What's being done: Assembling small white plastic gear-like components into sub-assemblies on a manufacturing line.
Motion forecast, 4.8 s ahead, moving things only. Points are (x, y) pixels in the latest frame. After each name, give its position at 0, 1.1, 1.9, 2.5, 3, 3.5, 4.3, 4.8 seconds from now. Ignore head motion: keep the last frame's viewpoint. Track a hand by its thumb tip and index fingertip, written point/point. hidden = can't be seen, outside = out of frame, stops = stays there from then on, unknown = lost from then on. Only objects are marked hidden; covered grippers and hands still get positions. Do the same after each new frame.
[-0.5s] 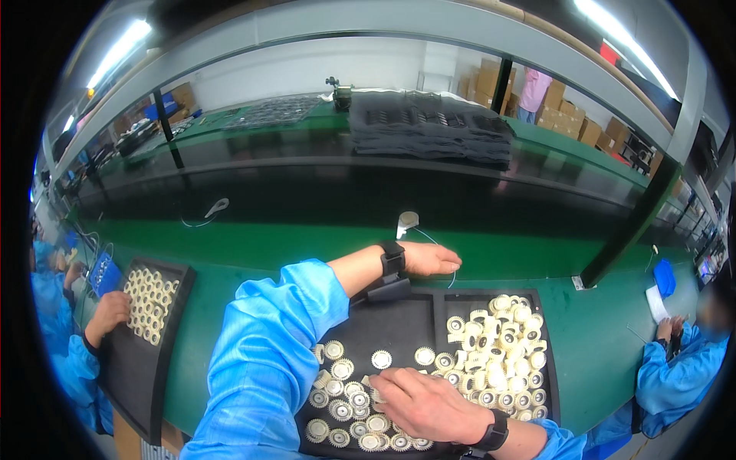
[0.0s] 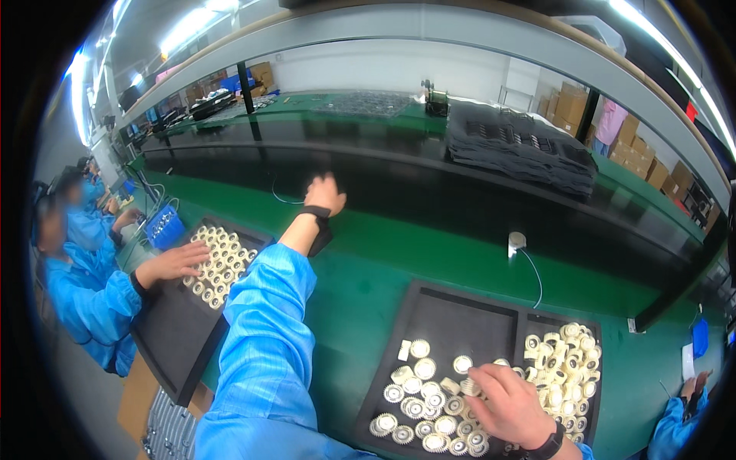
white plastic housing with blue wire: hidden (426, 227) (472, 369) (469, 385) (467, 384) (428, 239) (336, 206) (336, 206)
cream plastic gear: hidden (521, 350) (493, 360) (497, 362) (495, 369) hidden hidden hidden
left hand: (344, 195)/(330, 172) (433, 243)/(430, 216) (468, 335)/(489, 336) (481, 354)/(499, 347) (483, 366)/(498, 357) (429, 227)/(435, 233) (405, 259)/(397, 252) (463, 374)/(464, 366)
right hand: (470, 400)/(472, 375) (535, 356)/(520, 334) (492, 377)/(494, 347) (495, 378)/(498, 350) (483, 390)/(495, 365) (484, 383)/(496, 350) (493, 387)/(487, 365) (476, 397)/(466, 384)

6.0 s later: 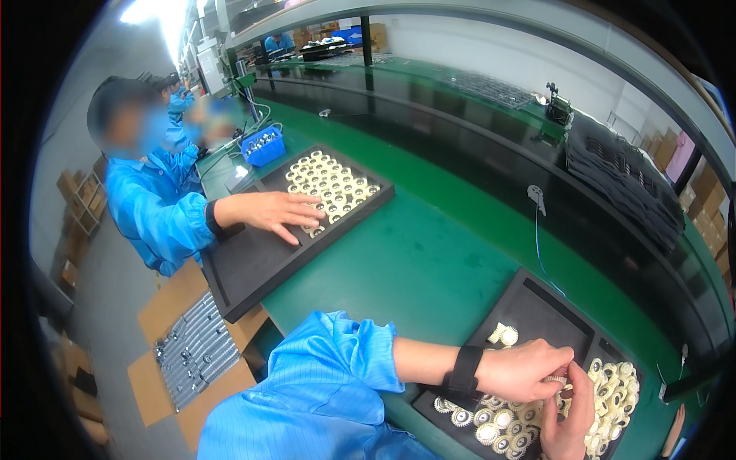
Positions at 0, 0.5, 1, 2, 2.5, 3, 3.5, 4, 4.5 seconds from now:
cream plastic gear: (557, 381) (556, 375) (560, 379) (569, 389) (571, 380) (567, 380) (567, 383) hidden hidden
left hand: (555, 385)/(553, 371) (552, 387)/(567, 355) (554, 387)/(573, 357) (570, 385)/(569, 377) (569, 386)/(570, 376) (569, 384)/(570, 379) (569, 383)/(567, 379) (565, 382)/(565, 372) (509, 216)/(504, 188)

